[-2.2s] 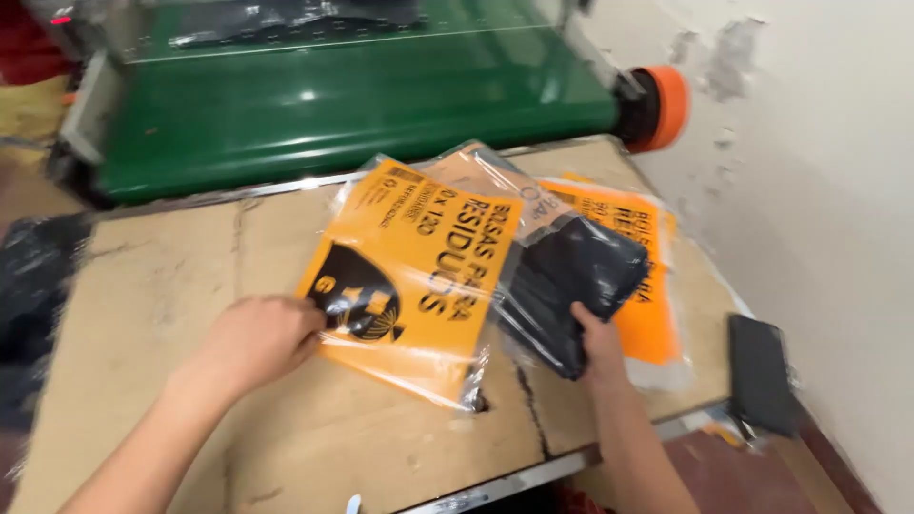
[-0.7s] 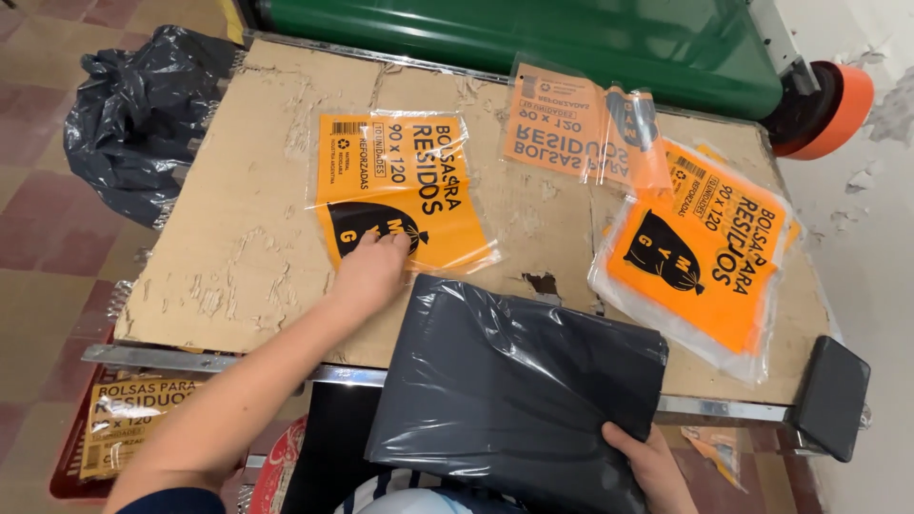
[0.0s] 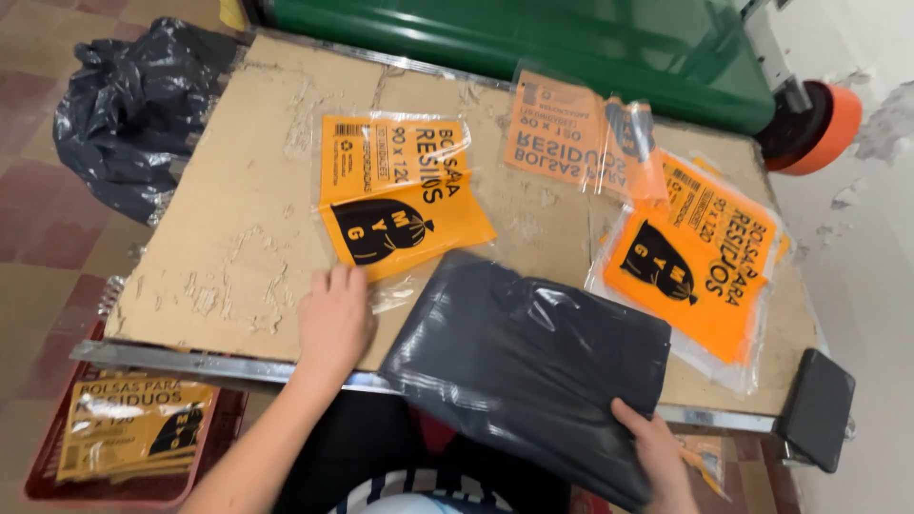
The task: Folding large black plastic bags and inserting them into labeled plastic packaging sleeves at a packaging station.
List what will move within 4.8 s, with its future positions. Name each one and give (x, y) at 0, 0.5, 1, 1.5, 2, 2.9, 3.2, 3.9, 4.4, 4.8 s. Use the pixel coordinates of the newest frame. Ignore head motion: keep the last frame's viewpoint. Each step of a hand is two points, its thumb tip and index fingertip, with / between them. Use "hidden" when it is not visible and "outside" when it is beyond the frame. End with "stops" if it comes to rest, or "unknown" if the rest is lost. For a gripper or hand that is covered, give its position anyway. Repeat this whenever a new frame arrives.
orange printed packaging sleeve: (400, 200) (387, 189) (399, 214) (422, 319) (93, 362) outside (147, 404) stops
black plastic bag bundle: (531, 368) (423, 337) (415, 340) (432, 435) outside outside hidden hidden hidden hidden
orange printed packaging sleeve: (583, 140) (583, 140) (583, 140) (583, 140) (583, 140) (583, 140) (583, 140) (535, 182) (683, 256) (673, 269)
left hand: (357, 308)/(357, 279) (328, 273)/(318, 284) (327, 323)/(314, 339) (330, 479)/(307, 489) (108, 505)/outside outside (114, 274)/(106, 288) (444, 307)/(449, 267) (637, 302)/(643, 269) (569, 141)/(559, 133)
right hand: (616, 393)/(611, 395) (540, 352)/(538, 382) (495, 291)/(510, 306) (525, 414)/(523, 417) outside (452, 288)/(453, 295) (483, 250)/(482, 247) (578, 187)/(575, 188) (763, 242)/(772, 244) (673, 246)/(685, 238)

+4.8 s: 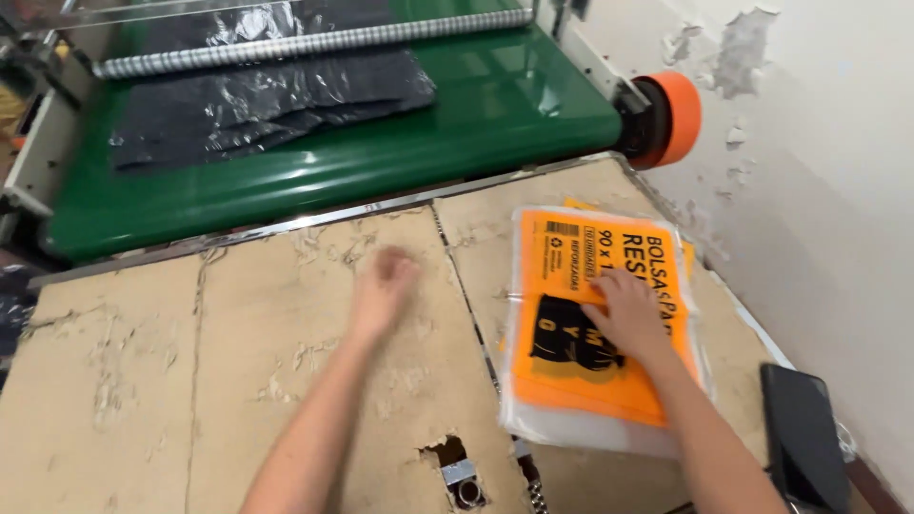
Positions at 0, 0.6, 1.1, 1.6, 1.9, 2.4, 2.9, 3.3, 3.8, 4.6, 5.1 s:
orange printed packaging sleeve: (600, 314) (610, 310) (625, 296) stops
black plastic bag bundle: (271, 89) (272, 185) (170, 414) outside (290, 338) (247, 336) (246, 368) (232, 385) (236, 453) (272, 387) (278, 334)
left hand: (416, 264)/(408, 253) (201, 250)/(217, 254) outside unknown
right hand: (583, 304)/(593, 287) (554, 293)/(549, 279) (500, 338)/(540, 296) outside (531, 289)/(525, 266) (497, 362)/(522, 328) (530, 402)/(544, 362) (562, 422)/(569, 388) outside (307, 409)/(307, 352) (382, 239)/(411, 211)

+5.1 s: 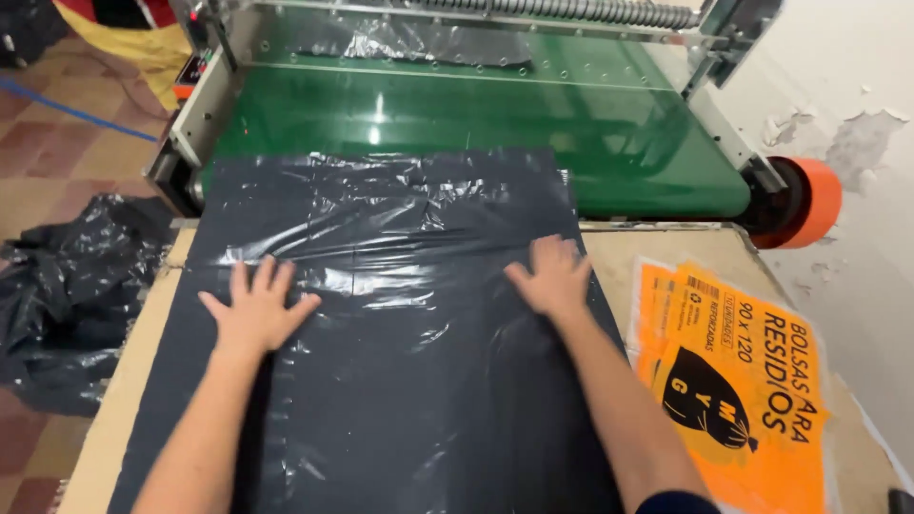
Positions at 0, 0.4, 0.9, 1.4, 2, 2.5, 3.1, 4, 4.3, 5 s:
black plastic bag bundle: (386, 336) (386, 321) (405, 371) (402, 409) (440, 393) (418, 410) outside outside outside outside
left hand: (323, 302)/(299, 273) (354, 327)/(353, 306) (283, 317)/(273, 288) (145, 330)/(151, 317) (345, 279)/(343, 274) (222, 279)/(219, 277) outside outside/(376, 456) outside/(195, 487) outside
right hand: (506, 267)/(534, 244) (541, 209)/(574, 208) (585, 275)/(588, 259) (634, 309)/(594, 311) (551, 265)/(551, 261) (572, 256)/(569, 253) outside (454, 490)/(475, 428) (563, 473)/(591, 418) outside

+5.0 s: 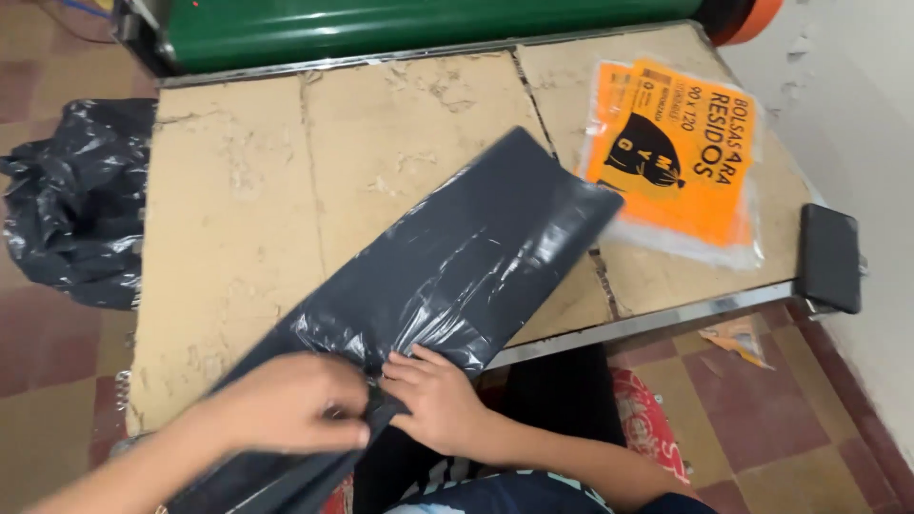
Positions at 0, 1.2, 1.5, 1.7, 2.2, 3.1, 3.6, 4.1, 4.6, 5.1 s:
orange printed packaging sleeve: (677, 154) (677, 154) (677, 154) (678, 158) (613, 132) (425, 155) (409, 165) (401, 143) (400, 162) (414, 188)
black plastic bag bundle: (414, 307) (543, 249) (568, 283) (588, 300) (572, 308) (567, 326) (562, 258) (494, 289) (470, 296) (477, 321)
left hand: (362, 431)/(332, 419) (538, 199)/(529, 187) (627, 178)/(619, 203) (617, 198)/(626, 181) (532, 130)/(527, 131) (430, 233)/(422, 233) (409, 256)/(403, 259) (369, 224)/(363, 223) (364, 254)/(362, 250) (380, 318)/(380, 303)
right hand: (390, 419)/(381, 378) (617, 224)/(630, 171) (651, 318)/(659, 323) (675, 348)/(647, 333) (650, 365)/(646, 349) (665, 344)/(661, 325) (627, 285)/(641, 282) (573, 371)/(554, 348) (508, 198)/(506, 199) (529, 221)/(539, 238)

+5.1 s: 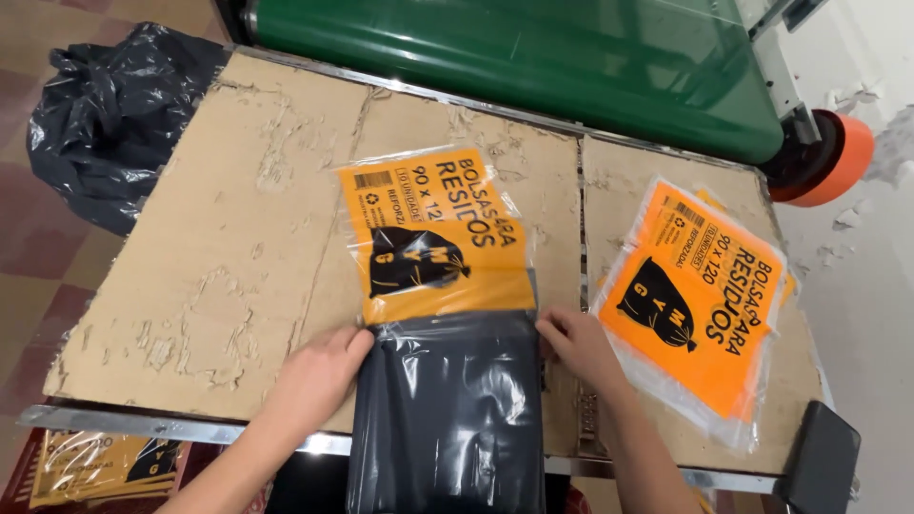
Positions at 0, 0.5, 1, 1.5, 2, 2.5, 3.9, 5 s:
orange printed packaging sleeve: (436, 240) (468, 282) (449, 302) (441, 366) outside hidden hidden hidden
black plastic bag bundle: (447, 407) (448, 445) (437, 465) outside outside outside hidden hidden
black plastic bag bundle: outside outside outside outside outside outside outside (434, 34)
left hand: (351, 365)/(357, 349) (375, 345)/(371, 353) (326, 434)/(341, 421) outside/(338, 501) outside outside (327, 301)/(326, 302) (396, 51)/(407, 63)
right hand: (537, 322)/(540, 343) (549, 392)/(550, 405) (542, 415)/(549, 429) (536, 491)/(550, 505) (490, 385)/(502, 415) unknown

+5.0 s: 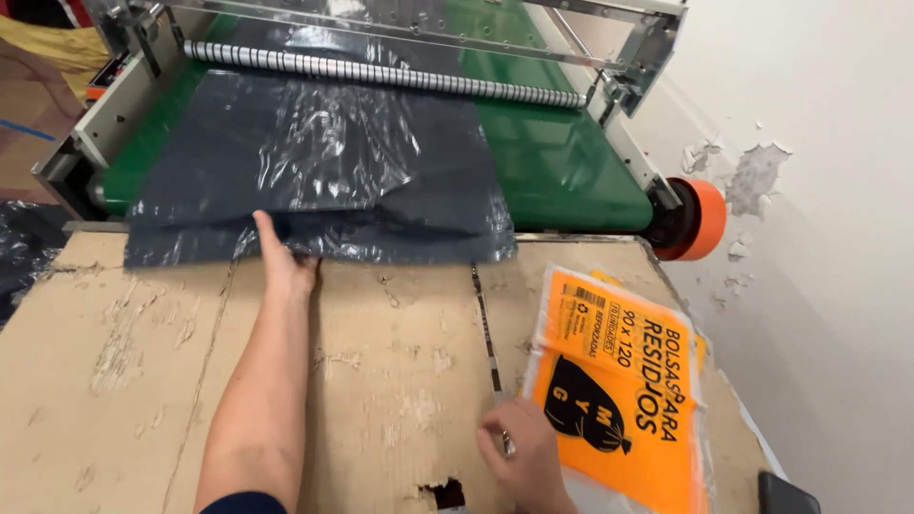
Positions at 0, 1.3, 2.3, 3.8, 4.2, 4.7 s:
black plastic bag bundle: (328, 164) hidden outside (182, 499) outside outside
left hand: (260, 211)/(283, 213) outside outside outside outside outside
right hand: (483, 428)/(482, 435) outside (587, 503)/(609, 462) outside/(457, 461) outside outside

